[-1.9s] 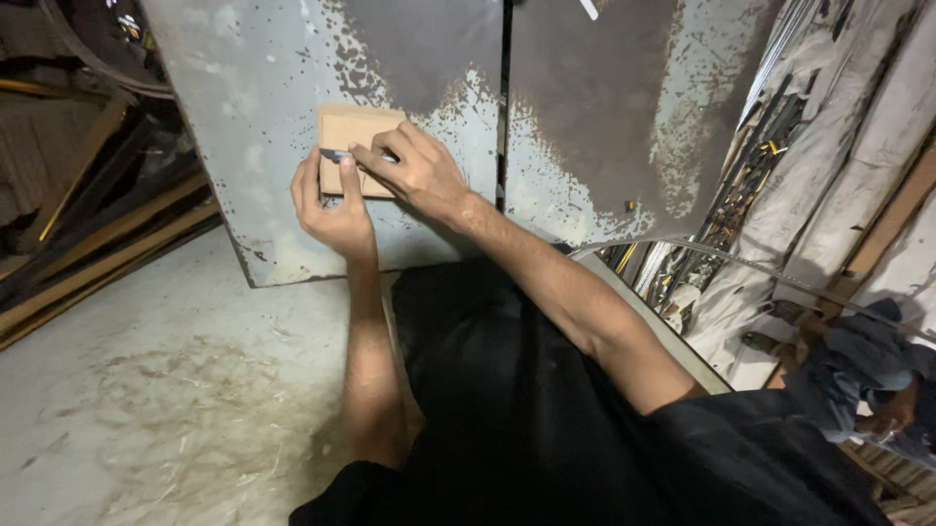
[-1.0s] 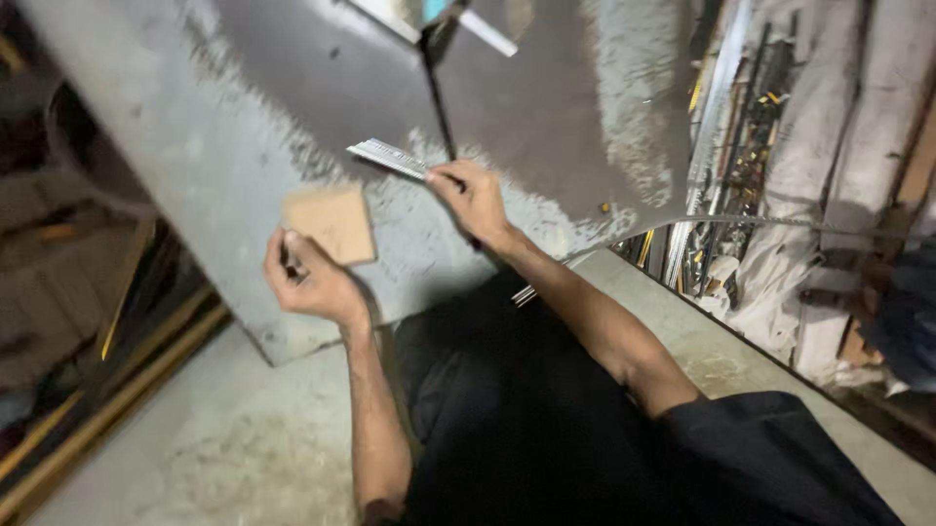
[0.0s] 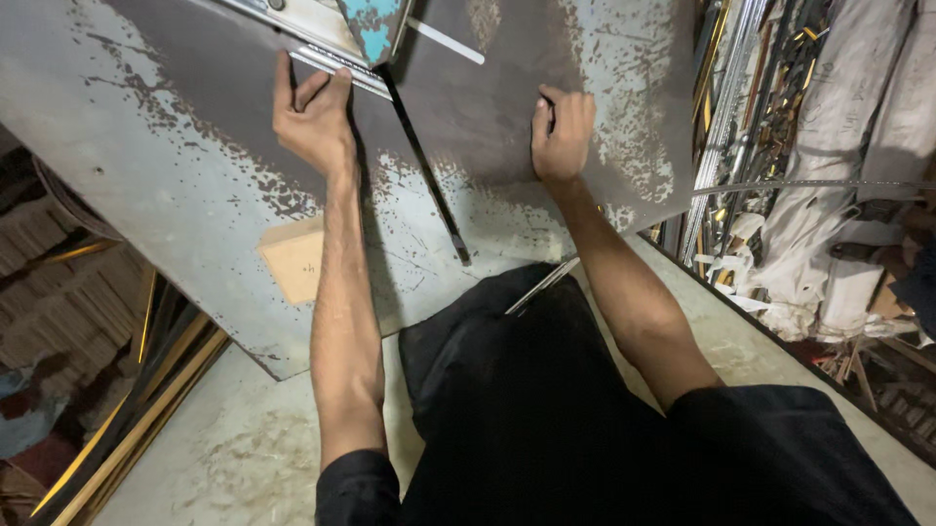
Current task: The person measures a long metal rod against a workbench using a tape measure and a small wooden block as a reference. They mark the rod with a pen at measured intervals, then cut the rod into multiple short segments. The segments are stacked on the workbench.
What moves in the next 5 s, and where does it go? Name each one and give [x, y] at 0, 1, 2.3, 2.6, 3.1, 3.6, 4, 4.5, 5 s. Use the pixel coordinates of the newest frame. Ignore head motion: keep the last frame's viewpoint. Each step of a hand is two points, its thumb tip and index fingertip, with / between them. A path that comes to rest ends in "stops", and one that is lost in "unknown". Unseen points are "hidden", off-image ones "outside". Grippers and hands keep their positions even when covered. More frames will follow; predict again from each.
short black and silver rod segment: [342, 72] [348, 71] [378, 282] [291, 326] [282, 328] [288, 318] [359, 153] [329, 72] [335, 75]
small dark pen: [550, 115] [549, 112] [425, 292] [379, 304] [307, 322] [344, 315] [433, 233] [541, 134] [540, 130]
left hand: [344, 78]/[281, 55] [349, 82]/[293, 61] [303, 322]/[281, 312] [260, 335]/[244, 321] [271, 326]/[241, 326] [272, 325]/[244, 322] [326, 237]/[327, 229] [326, 75]/[319, 77] [338, 75]/[286, 60]
right hand: [542, 104]/[543, 93] [541, 108]/[544, 97] [394, 299]/[388, 282] [311, 330]/[298, 319] [304, 337]/[284, 325] [333, 323]/[323, 306] [398, 173]/[397, 167] [533, 123]/[534, 112] [532, 120]/[533, 107]

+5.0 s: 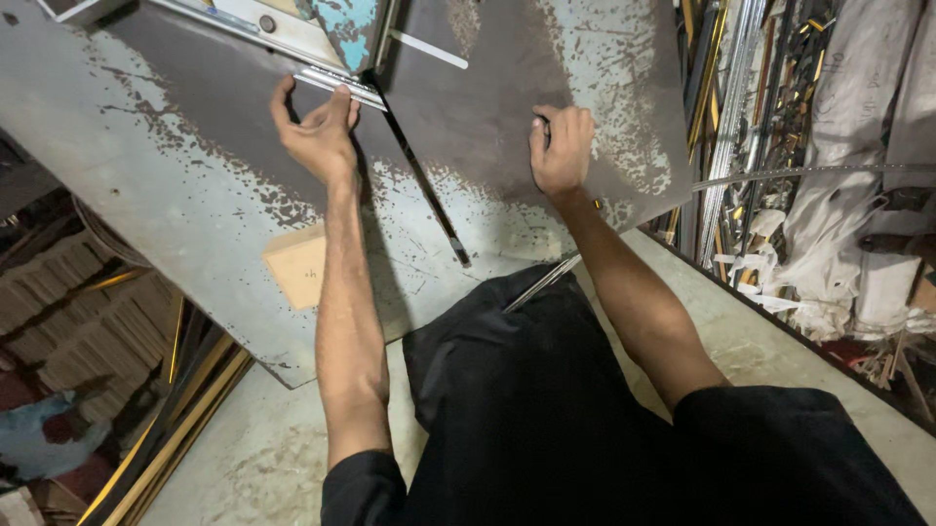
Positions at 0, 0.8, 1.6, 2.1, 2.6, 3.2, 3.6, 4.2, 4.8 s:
short black and silver rod segment: [341, 88] [339, 81] [346, 82] [347, 85] [344, 81] [409, 190] [395, 339] [403, 367] [301, 330]
small dark pen: [546, 133] [545, 133] [550, 124] [553, 133] [551, 132] [514, 191] [485, 261] [435, 377] [326, 324]
left hand: [343, 87]/[293, 76] [342, 83]/[294, 72] [350, 88]/[300, 72] [347, 84]/[299, 69] [350, 84]/[296, 64] [395, 192]/[402, 172] [385, 339]/[383, 329] [400, 364]/[390, 366] [289, 340]/[272, 332]
right hand: [537, 122]/[538, 110] [538, 124]/[541, 111] [542, 120]/[547, 107] [544, 125]/[549, 112] [544, 124]/[549, 112] [498, 196]/[498, 174] [479, 335]/[477, 299] [422, 383]/[409, 363] [326, 337]/[306, 327]

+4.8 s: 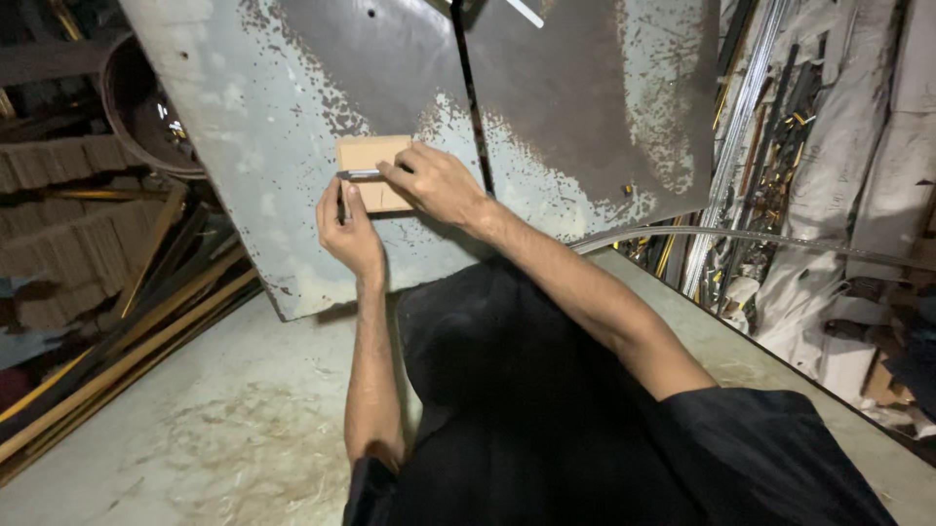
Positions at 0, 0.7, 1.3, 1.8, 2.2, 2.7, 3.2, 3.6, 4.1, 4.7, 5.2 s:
small tan wooden block: [376, 172] [379, 178] [390, 158] [390, 158] [390, 158] [390, 158] [390, 158] [390, 158] [390, 158] [390, 158] [401, 160]
short black and silver rod segment: [373, 175] [381, 178] [415, 149] [467, 6] outside outside outside outside outside [441, 101] [380, 152]
small dark pen: [404, 168] [430, 174] [468, 158] [539, 46] [602, 66] [604, 60] [604, 64] [603, 65] [609, 61] [473, 117] [403, 142]
left hand: [354, 190]/[338, 179] [381, 174]/[346, 175] [400, 166]/[359, 163] [459, 0]/[454, 15] outside outside outside outside outside [427, 107]/[419, 90] [383, 157]/[348, 150]
right hand: [398, 183]/[385, 164] [417, 184]/[412, 147] [455, 153]/[455, 139] [525, 34]/[527, 34] [596, 51]/[599, 42] [597, 50]/[599, 41] [596, 52]/[599, 43] [595, 54]/[599, 47] [600, 55]/[603, 50] [456, 115]/[454, 89] [394, 156]/[379, 136]

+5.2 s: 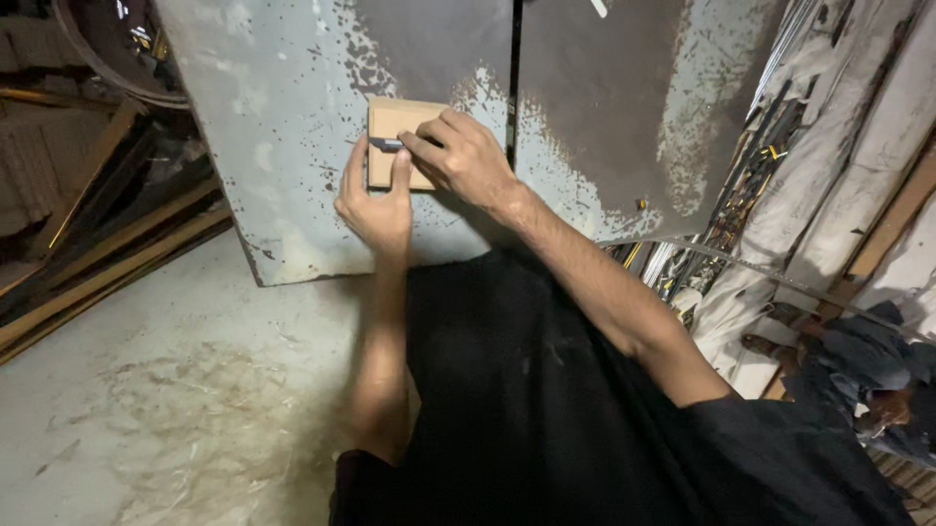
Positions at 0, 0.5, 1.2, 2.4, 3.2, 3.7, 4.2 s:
short black and silver rod segment: [401, 146] [402, 148] [486, 70] outside outside outside [503, 59]
small dark pen: [430, 140] [452, 158] [536, 118] [644, 79] [647, 78] [646, 81] [590, 105]
left hand: [402, 152]/[362, 136] [403, 152]/[365, 142] [418, 139]/[395, 128] outside outside outside [496, 47]/[490, 38]
right hand: [416, 154]/[404, 130] [430, 163]/[432, 129] [512, 99]/[508, 91] [639, 58]/[645, 64] [641, 58]/[647, 65] [639, 65]/[643, 70] [574, 108]/[589, 78]

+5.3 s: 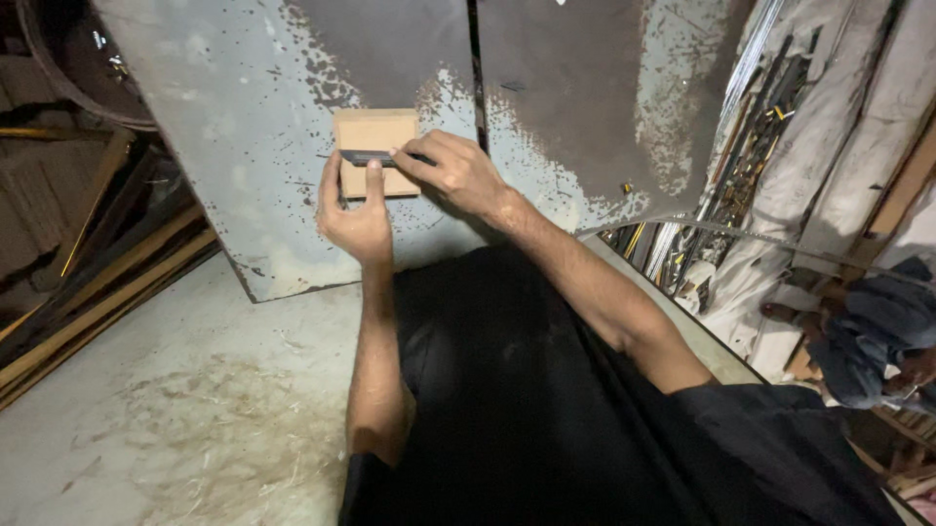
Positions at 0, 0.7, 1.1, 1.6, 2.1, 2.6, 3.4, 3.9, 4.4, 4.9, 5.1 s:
small dark pen: [418, 158] [463, 157] [450, 169] [449, 169] [449, 166] [449, 169] [450, 171] [449, 170] [446, 166] [452, 166] [454, 166]
right hand: [414, 171]/[399, 154] [436, 163]/[439, 135] [429, 166]/[426, 146] [429, 165]/[427, 149] [427, 163]/[427, 143] [429, 164]/[427, 147] [429, 166]/[427, 148] [428, 165]/[427, 149] [427, 164]/[427, 142] [430, 167]/[427, 149] [430, 166]/[435, 141]

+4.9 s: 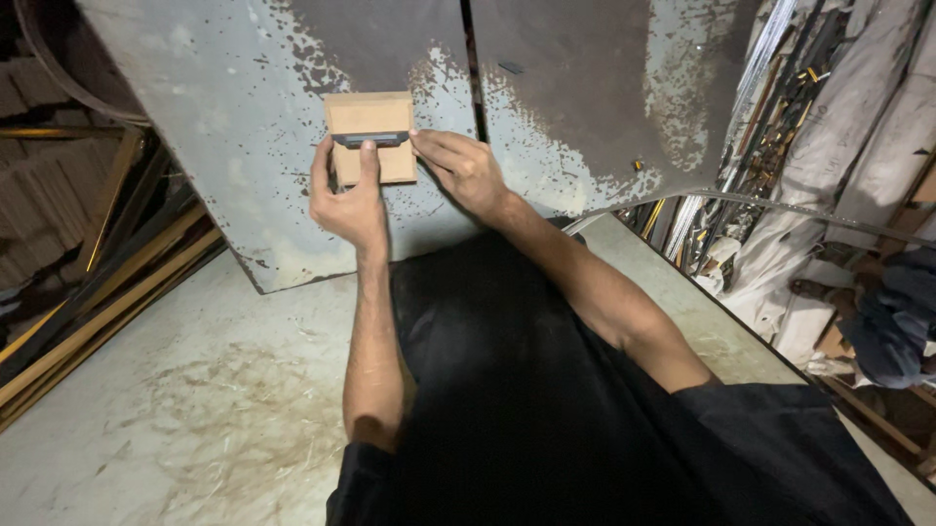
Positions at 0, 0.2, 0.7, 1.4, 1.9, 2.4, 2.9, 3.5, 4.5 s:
small tan wooden block: [370, 139] [376, 136] [378, 132] [391, 137] [432, 90] [365, 103] stops
short black and silver rod segment: [370, 139] [375, 136] [374, 136] [409, 145] [463, 105] [458, 140] [469, 91] outside outside
long flexible silver rod: [728, 196] [728, 196] [728, 196] [728, 196] [818, 164] [802, 164] [795, 142] [777, 142] [751, 87]
left hand: [368, 144]/[329, 139] [370, 143]/[332, 138] [370, 142]/[333, 135] [388, 151]/[369, 134] [449, 114]/[430, 111] [440, 137]/[435, 130] [465, 91]/[451, 84] outside outside
right hand: [419, 155]/[415, 136] [420, 153]/[424, 127] [422, 150]/[423, 122] [426, 153]/[431, 96] [592, 227]/[581, 215] [601, 181]/[591, 173] [600, 27]/[600, 17] [590, 216]/[592, 202] [624, 90]/[632, 56]

